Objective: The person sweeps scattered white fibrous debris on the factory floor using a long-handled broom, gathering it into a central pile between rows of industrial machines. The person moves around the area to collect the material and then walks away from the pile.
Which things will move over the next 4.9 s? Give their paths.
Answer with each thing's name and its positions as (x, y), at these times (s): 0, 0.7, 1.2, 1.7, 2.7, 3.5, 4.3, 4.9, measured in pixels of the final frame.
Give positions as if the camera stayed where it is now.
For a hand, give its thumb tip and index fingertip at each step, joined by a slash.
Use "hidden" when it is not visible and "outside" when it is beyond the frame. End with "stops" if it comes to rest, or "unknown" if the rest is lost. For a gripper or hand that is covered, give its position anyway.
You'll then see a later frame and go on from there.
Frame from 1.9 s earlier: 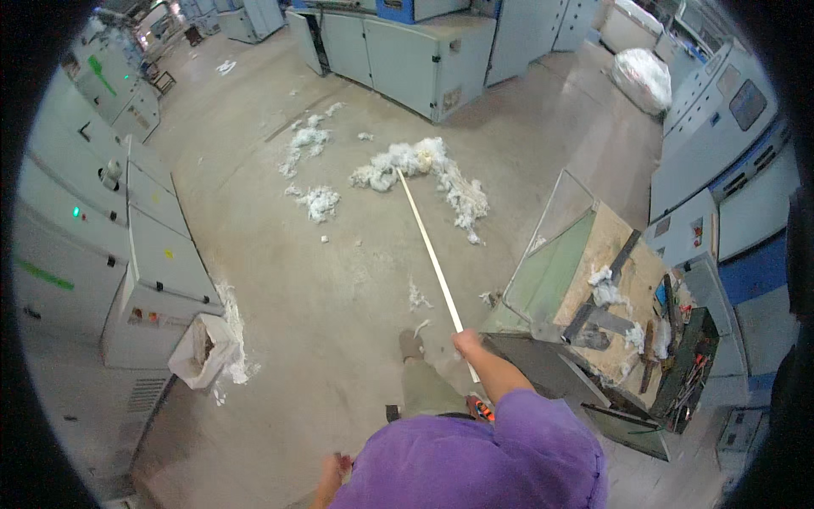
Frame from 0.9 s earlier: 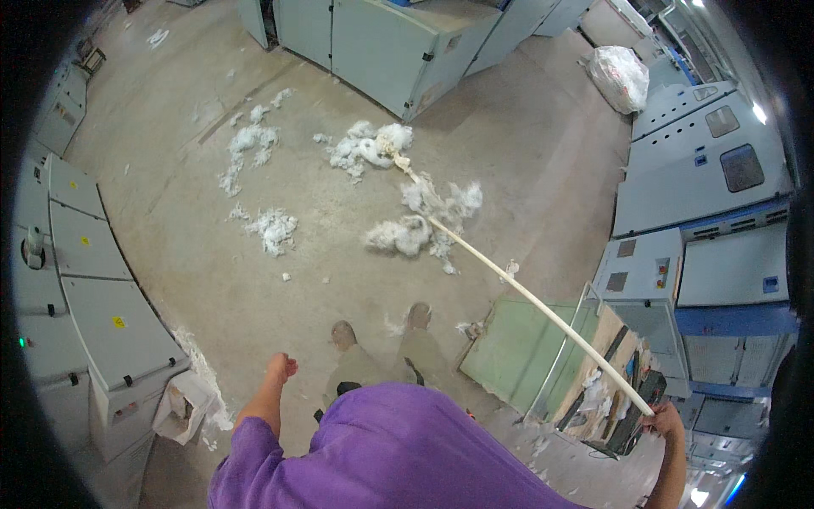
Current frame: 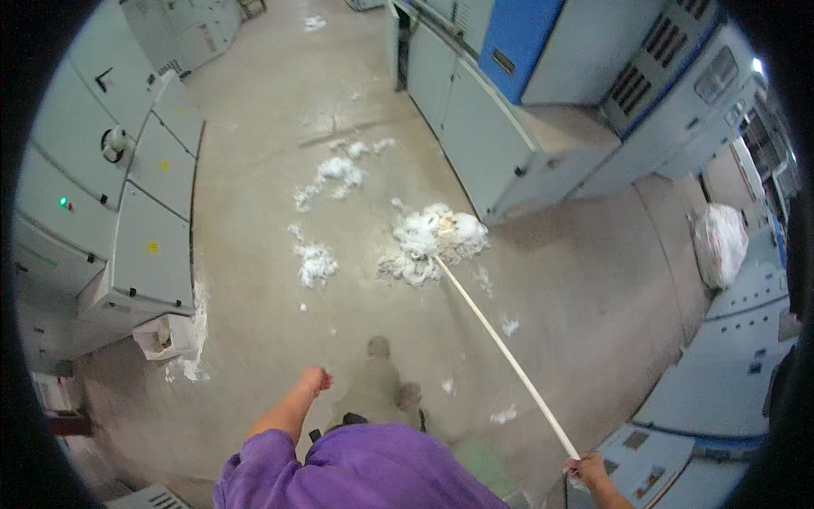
long-handled broom: (501, 344) (416, 181) (434, 290) (413, 371) (484, 408) (407, 295) (390, 119) (373, 75)
pile of white fibrous debris: (439, 233) (389, 105) (384, 122) (384, 122) (384, 122) (384, 122) (347, 74) (339, 43)
left hand: (323, 371)/(326, 371) (353, 281)/(356, 283) (322, 329)/(324, 337) (330, 324)/(331, 326) (322, 304)/(321, 309) (290, 343)/(294, 347) (265, 287)/(270, 288) (294, 185)/(301, 184)
right hand: (569, 462)/(572, 467) (453, 256)/(460, 264) (471, 423)/(479, 432) (380, 498)/(384, 501) (399, 486)/(401, 488) (429, 415)/(438, 423) (433, 171)/(439, 177) (409, 101)/(418, 105)

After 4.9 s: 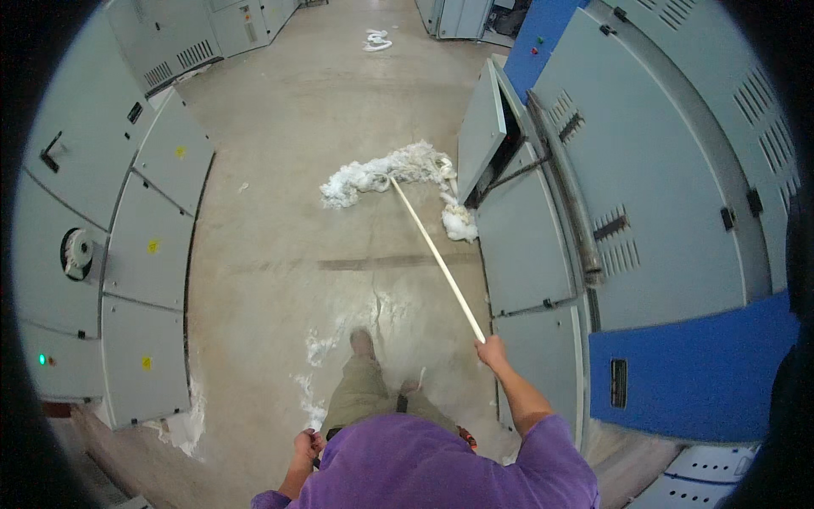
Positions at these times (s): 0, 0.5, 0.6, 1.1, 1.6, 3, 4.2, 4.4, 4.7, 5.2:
long-handled broom: (438, 256) (441, 318) (443, 319) (462, 283) (469, 186) (420, 252) (474, 226) (470, 220) (451, 260) (414, 288)
pile of white fibrous debris: (397, 167) (405, 156) (405, 156) (405, 156) (454, 111) (404, 113) stops
grey cabinet door: (481, 130) (481, 130) (481, 130) (481, 130) (481, 130) (465, 117) (423, 111) (426, 111) (424, 113) (447, 124)
left hand: (310, 429)/(318, 433) (304, 293)/(307, 296) (318, 263)/(321, 265) (423, 260)/(424, 263) (375, 253)/(374, 257) (477, 144)/(493, 140) (395, 92)/(393, 89) (398, 95)/(395, 92) (401, 96)/(397, 92) (441, 118)/(435, 114)
right hand: (476, 344)/(484, 348) (481, 501)/(488, 504) (469, 500)/(477, 502) (497, 413)/(504, 419) (486, 263)/(489, 269) (462, 388)/(469, 398) (522, 326)/(536, 338) (502, 308)/(513, 320) (491, 374)/(504, 387) (479, 401)/(483, 409)

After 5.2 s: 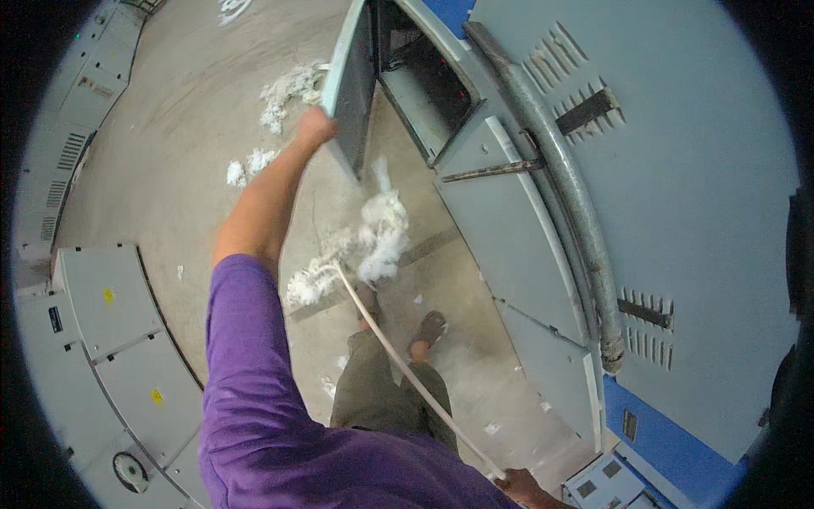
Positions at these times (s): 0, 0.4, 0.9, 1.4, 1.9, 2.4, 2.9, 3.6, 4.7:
long-handled broom: (401, 364) (366, 287) (431, 324) (321, 208) (402, 301) (453, 354) (431, 307) (295, 147) (182, 128)
pile of white fibrous debris: (291, 92) (291, 92) (291, 92) (252, 110) (277, 110) (277, 110) (277, 110) (237, 105) (207, 55)
grey cabinet door: (351, 89) (395, 81) stops
left hand: (331, 121)/(320, 117) (429, 192)/(420, 178) (296, 405)/(299, 411) (299, 313)/(302, 307) (296, 358)/(299, 356) (347, 365)/(349, 361) (327, 365)/(330, 362) (251, 304)/(255, 302) (169, 216)/(170, 217)
right hand: (497, 481)/(503, 479) (446, 385)/(455, 382) (530, 454)/(543, 448) (409, 311)/(422, 313) (514, 439)/(526, 436) (539, 477)/(546, 476) (518, 404)/(526, 400) (353, 191)/(360, 205) (184, 163)/(186, 164)

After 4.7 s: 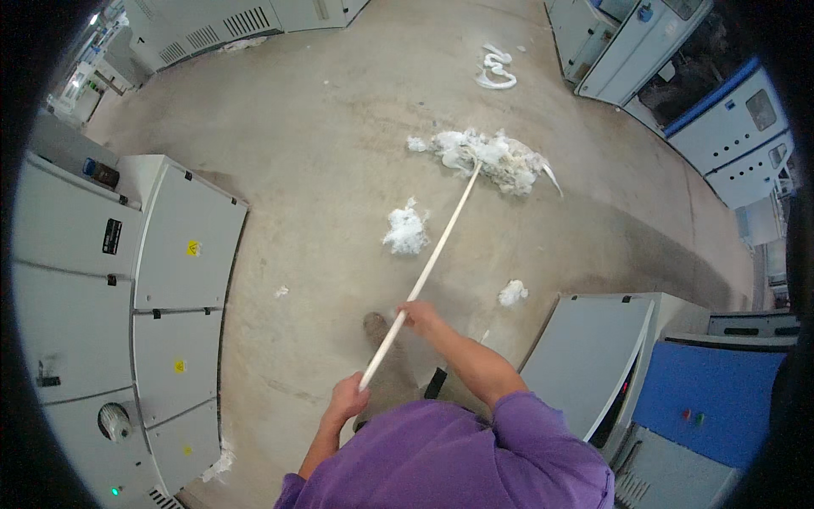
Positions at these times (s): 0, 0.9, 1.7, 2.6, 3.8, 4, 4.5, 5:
long-handled broom: (426, 271) (343, 318) (534, 193) (549, 82) outside outside outside outside
pile of white fibrous debris: (488, 158) (476, 140) (545, 99) (528, 28) outside outside outside outside
coiled white fibre strand: (496, 67) (496, 67) (496, 67) (512, 13) outside outside outside outside
left hand: (367, 390)/(363, 381) (216, 456)/(212, 453) (405, 241)/(405, 244) (468, 74)/(469, 77) (444, 3)/(445, 5) outside outside outside
right hand: (399, 305)/(400, 308) (317, 341)/(319, 346) (519, 273)/(516, 284) (575, 141)/(577, 153) (534, 14)/(535, 20) (531, 9)/(531, 11) outside outside

